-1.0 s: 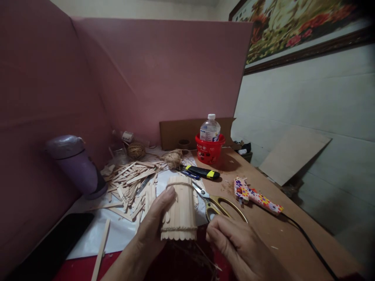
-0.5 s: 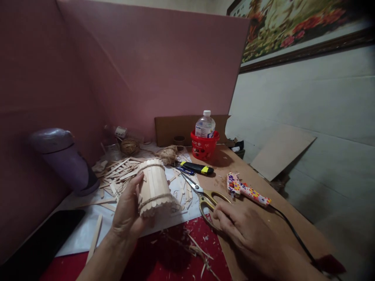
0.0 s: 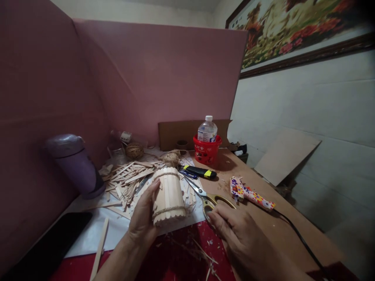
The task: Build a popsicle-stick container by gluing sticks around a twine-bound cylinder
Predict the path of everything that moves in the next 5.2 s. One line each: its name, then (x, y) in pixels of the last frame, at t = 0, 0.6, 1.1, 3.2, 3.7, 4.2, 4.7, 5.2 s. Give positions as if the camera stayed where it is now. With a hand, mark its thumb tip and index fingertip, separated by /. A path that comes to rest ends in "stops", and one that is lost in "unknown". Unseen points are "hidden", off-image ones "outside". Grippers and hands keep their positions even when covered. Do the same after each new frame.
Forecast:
popsicle-stick container with twine bands: (168, 197) (160, 193) (146, 189) (173, 201) (166, 194) (155, 190) (159, 192) (179, 207)
floral-patterned hot glue gun: (249, 195) (249, 195) (249, 195) (271, 169) (239, 184) (243, 192) stops
left hand: (163, 181)/(172, 177) (151, 178)/(166, 175) (136, 178)/(144, 169) (165, 182)/(172, 178) (159, 179)/(167, 175) (147, 176)/(154, 169) (152, 177)/(157, 172) (180, 186)/(182, 179)
right hand: (213, 211)/(213, 227) (194, 214)/(194, 226) (244, 205)/(241, 202) (265, 185)/(262, 190) (245, 189)/(241, 184) (192, 204)/(192, 210) (185, 194)/(183, 198) (185, 191)/(188, 192)

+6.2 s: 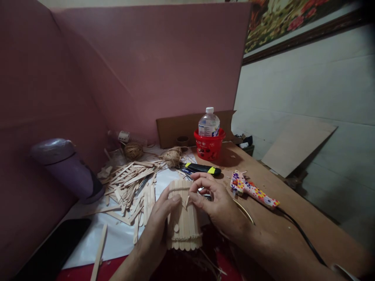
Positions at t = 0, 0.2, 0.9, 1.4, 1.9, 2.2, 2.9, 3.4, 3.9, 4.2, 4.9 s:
popsicle-stick container with twine bands: (183, 215) (184, 216) (184, 217) (185, 218) (182, 218) (182, 218) (180, 212) (163, 199) (167, 204) (171, 207) (180, 213)
floral-patterned hot glue gun: (251, 190) (251, 190) (251, 190) (251, 190) (251, 190) (251, 190) (251, 190) (251, 190) (249, 189) (249, 188) (244, 218)
small cut wooden petal piece: (187, 200) (190, 200) (187, 203) (187, 204) (185, 202) (183, 202) (186, 202) (201, 196) (214, 191) stops
left hand: (182, 194)/(184, 182) (182, 193)/(184, 181) (183, 198)/(183, 181) (189, 201)/(185, 183) (188, 201)/(181, 183) (187, 200)/(182, 183) (180, 194)/(180, 181) (159, 186)/(165, 180) (166, 189)/(169, 178) (169, 189)/(172, 179) (173, 197)/(175, 193)
right hand: (190, 194)/(190, 196) (191, 193)/(194, 198) (190, 195)/(191, 196) (190, 197)/(191, 200) (190, 195)/(188, 196) (187, 200)/(186, 199) (188, 195)/(194, 198) (213, 184)/(208, 187) (226, 178)/(221, 183) (251, 196)/(243, 181) (255, 232)/(230, 217)

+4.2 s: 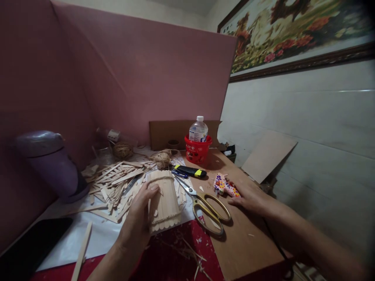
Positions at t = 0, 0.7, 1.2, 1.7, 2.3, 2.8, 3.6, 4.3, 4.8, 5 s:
popsicle-stick container with twine bands: (163, 201) (170, 207) (174, 214) stops
floral-patterned hot glue gun: (229, 188) (222, 204) (202, 194) (203, 196) (203, 195) (203, 198) (204, 199) (204, 198) (210, 195) (221, 192)
left hand: (162, 185)/(164, 177) (165, 192)/(166, 189) (171, 195)/(180, 181) (172, 195)/(181, 182) (172, 196)/(179, 182) (172, 194)/(179, 181) (172, 194)/(178, 180) (172, 195)/(180, 183) (173, 196)/(181, 184) (173, 195)/(179, 181)
right hand: (230, 195)/(225, 182) (230, 216)/(213, 209) (208, 209)/(189, 201) (209, 215)/(192, 204) (209, 210)/(189, 201) (207, 215)/(189, 209) (209, 215)/(191, 208) (209, 214)/(191, 205) (215, 215)/(203, 231) (229, 209)/(212, 227)

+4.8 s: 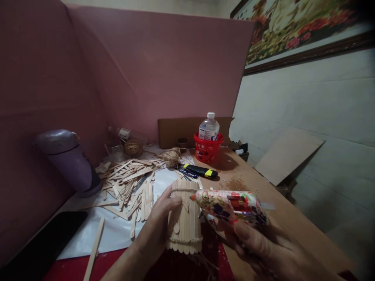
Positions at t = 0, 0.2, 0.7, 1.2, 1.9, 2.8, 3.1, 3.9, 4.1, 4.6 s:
popsicle-stick container with twine bands: (185, 216) (184, 215) (176, 204) (178, 207) (179, 209) (181, 213) stops
floral-patterned hot glue gun: (230, 206) (242, 203) (245, 186) (253, 195) stops
small cut wooden petal piece: (212, 189) (212, 189) (212, 189) hidden hidden (189, 198) (186, 202) stops
left hand: (182, 197)/(190, 185) (182, 197)/(188, 182) (173, 188)/(174, 182) (175, 189)/(175, 183) (176, 193)/(177, 176) (179, 195)/(184, 181) stops
right hand: (230, 224)/(216, 240) (248, 220)/(226, 237) (250, 189)/(243, 179) (212, 186)/(213, 189) (210, 189)/(208, 190) (190, 191)/(191, 196) (188, 195)/(190, 199) (190, 194)/(190, 199) (191, 195)/(189, 197) (192, 203)/(189, 199)

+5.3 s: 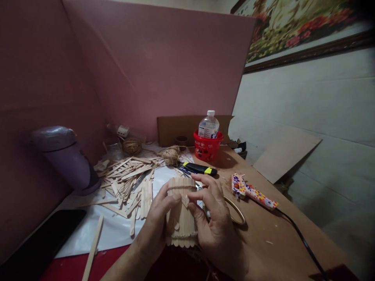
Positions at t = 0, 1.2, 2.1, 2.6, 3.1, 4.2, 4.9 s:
popsicle-stick container with twine bands: (182, 212) (183, 212) (184, 209) (188, 206) (188, 207) (188, 201) (181, 196)
small cut wooden petal piece: (186, 201) (189, 203) (190, 197) (191, 195) hidden (193, 189) hidden
left hand: (182, 192)/(186, 180) (179, 191)/(177, 177) (180, 188)/(178, 175) (184, 187)/(186, 177) (194, 193)/(186, 180) (180, 186)/(179, 172) (167, 178)/(174, 166)
right hand: (194, 201)/(188, 201) (193, 206)/(192, 203) (191, 193)/(193, 181) (196, 184)/(193, 179) (193, 187)/(192, 178) (196, 181)/(191, 177) (187, 209)/(188, 178)

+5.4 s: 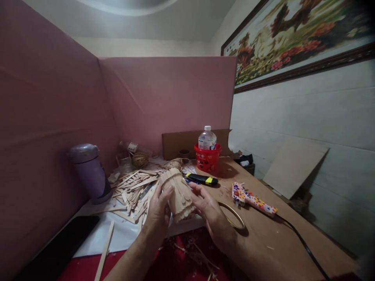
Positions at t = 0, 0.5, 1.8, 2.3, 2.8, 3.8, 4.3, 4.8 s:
popsicle-stick container with twine bands: (178, 195) (180, 198) (178, 193) (165, 186) (167, 188) (170, 193) (173, 193) (173, 191)
left hand: (175, 184)/(174, 175) (179, 187)/(177, 177) (179, 190)/(176, 180) (166, 185)/(162, 175) (171, 185)/(164, 177) (171, 184)/(167, 178) (167, 184)/(170, 179) (170, 186)/(167, 177)
right hand: (191, 193)/(187, 183) (188, 197)/(186, 186) (185, 215)/(190, 189) (196, 198)/(196, 212) (217, 179)/(214, 184) (306, 135)/(312, 160) (186, 180)/(188, 183) (209, 163)/(211, 165)

